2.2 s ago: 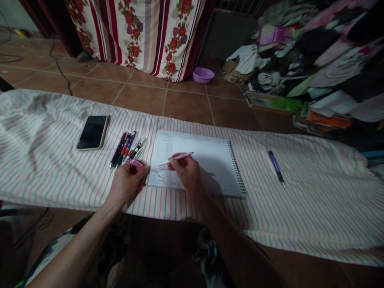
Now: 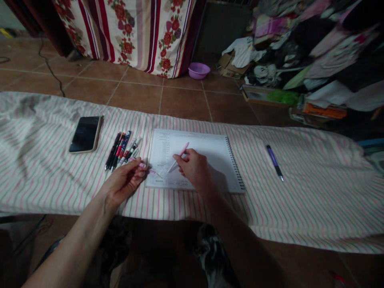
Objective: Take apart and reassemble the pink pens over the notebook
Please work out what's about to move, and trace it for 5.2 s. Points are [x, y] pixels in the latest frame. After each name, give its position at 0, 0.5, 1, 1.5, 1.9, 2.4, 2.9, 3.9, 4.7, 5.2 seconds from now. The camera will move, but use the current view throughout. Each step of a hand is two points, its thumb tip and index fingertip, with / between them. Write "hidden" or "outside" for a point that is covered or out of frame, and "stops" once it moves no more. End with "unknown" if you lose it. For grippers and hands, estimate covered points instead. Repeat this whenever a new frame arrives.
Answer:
pink pen barrel: [141, 165] [135, 163] [135, 169] [138, 170] [138, 169] [139, 170] [140, 169] [138, 165] [136, 162] [131, 159]
pink pen top with ink refill: [179, 156] [155, 142] stops
left hand: [141, 162]/[142, 162] [143, 162]/[143, 165] [147, 169]/[141, 170] [148, 172]/[142, 162] [145, 170]/[140, 161] [146, 169]/[142, 160] [145, 167]/[141, 160] [145, 166]/[140, 160] [142, 164]/[142, 164] [131, 159]/[138, 149]
right hand: [174, 155]/[179, 156] [174, 157]/[177, 156] [159, 177]/[162, 173] [160, 176]/[161, 176] [161, 175]/[162, 176] [161, 172]/[161, 173] [159, 172]/[160, 173] [160, 172]/[156, 168] stops

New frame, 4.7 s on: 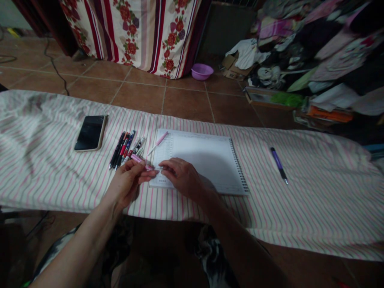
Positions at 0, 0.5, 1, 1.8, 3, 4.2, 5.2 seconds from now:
left hand: [146, 164]/[146, 164] [135, 159]/[142, 149] [138, 158]/[143, 149] [135, 158]/[139, 153] [142, 160]/[134, 154] [148, 166]/[145, 165] [151, 169]/[148, 167]

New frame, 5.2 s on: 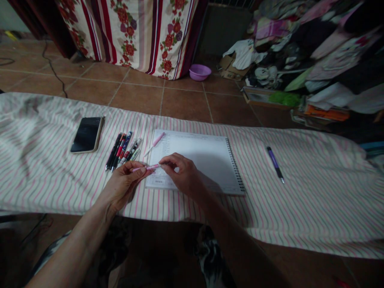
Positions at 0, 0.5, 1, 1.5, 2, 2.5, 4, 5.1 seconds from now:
pink pen barrel: [140, 169] [147, 172] [150, 172] [147, 173] [141, 175] [139, 175] [134, 174] [137, 172]
left hand: [147, 170]/[143, 168] [154, 174]/[152, 166] [155, 174]/[156, 168] [154, 175]/[148, 178] [151, 177]/[149, 176] [148, 174]/[146, 177] [144, 170]/[144, 171] [146, 169]/[145, 169]
right hand: [163, 165]/[160, 166] [163, 167]/[158, 163] [162, 167]/[157, 166] [157, 171]/[153, 171] [154, 173]/[149, 173] [152, 174]/[147, 168] [156, 167]/[152, 164] [155, 168]/[150, 165]

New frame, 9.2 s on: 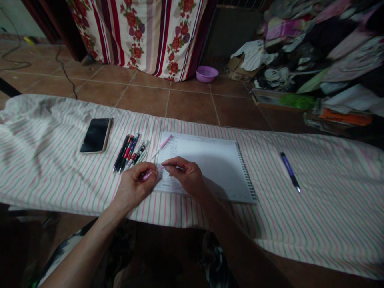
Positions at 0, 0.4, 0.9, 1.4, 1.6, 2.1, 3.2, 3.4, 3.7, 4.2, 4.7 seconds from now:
pink pen barrel: [147, 175] [147, 175] [146, 174] [147, 175] [147, 174] [150, 173] [151, 173] [151, 172] [154, 171] stops
left hand: [156, 173]/[156, 173] [156, 173]/[156, 173] [156, 172]/[156, 172] [156, 172]/[156, 173] [156, 172]/[156, 172] [157, 171]/[159, 171] [158, 170]/[159, 170] [159, 169]/[159, 169] [159, 171]/[160, 169] stops
right hand: [166, 168]/[162, 166] [165, 170]/[161, 167] [165, 169]/[162, 166] [163, 171]/[160, 168] [163, 171]/[160, 168] [164, 170]/[159, 166] [166, 166]/[164, 165] [168, 164]/[166, 163] [166, 167]/[165, 165] [170, 165]/[171, 162] [170, 171]/[168, 167]

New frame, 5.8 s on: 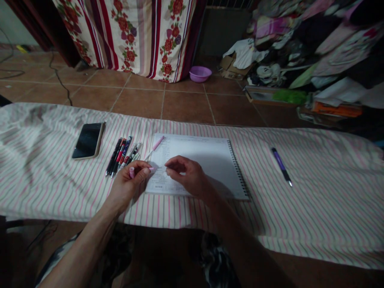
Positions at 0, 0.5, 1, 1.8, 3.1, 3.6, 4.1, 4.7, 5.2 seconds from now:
pink pen barrel: [132, 172] [134, 172] [138, 172] [143, 170] [145, 170] [147, 172] stops
small pink pen part: [151, 169] [153, 168] [159, 168] [164, 166] stops
left hand: [152, 169]/[150, 170] [155, 169]/[152, 169] [160, 169]/[157, 170] [166, 168]/[160, 167] [167, 168]/[162, 167] [169, 169]/[165, 171] [167, 170]/[164, 172] stops
right hand: [167, 171]/[165, 168] [168, 168]/[171, 166] [172, 163]/[171, 163] [170, 163]/[170, 157] [169, 164]/[166, 161] [167, 163]/[166, 160] stops

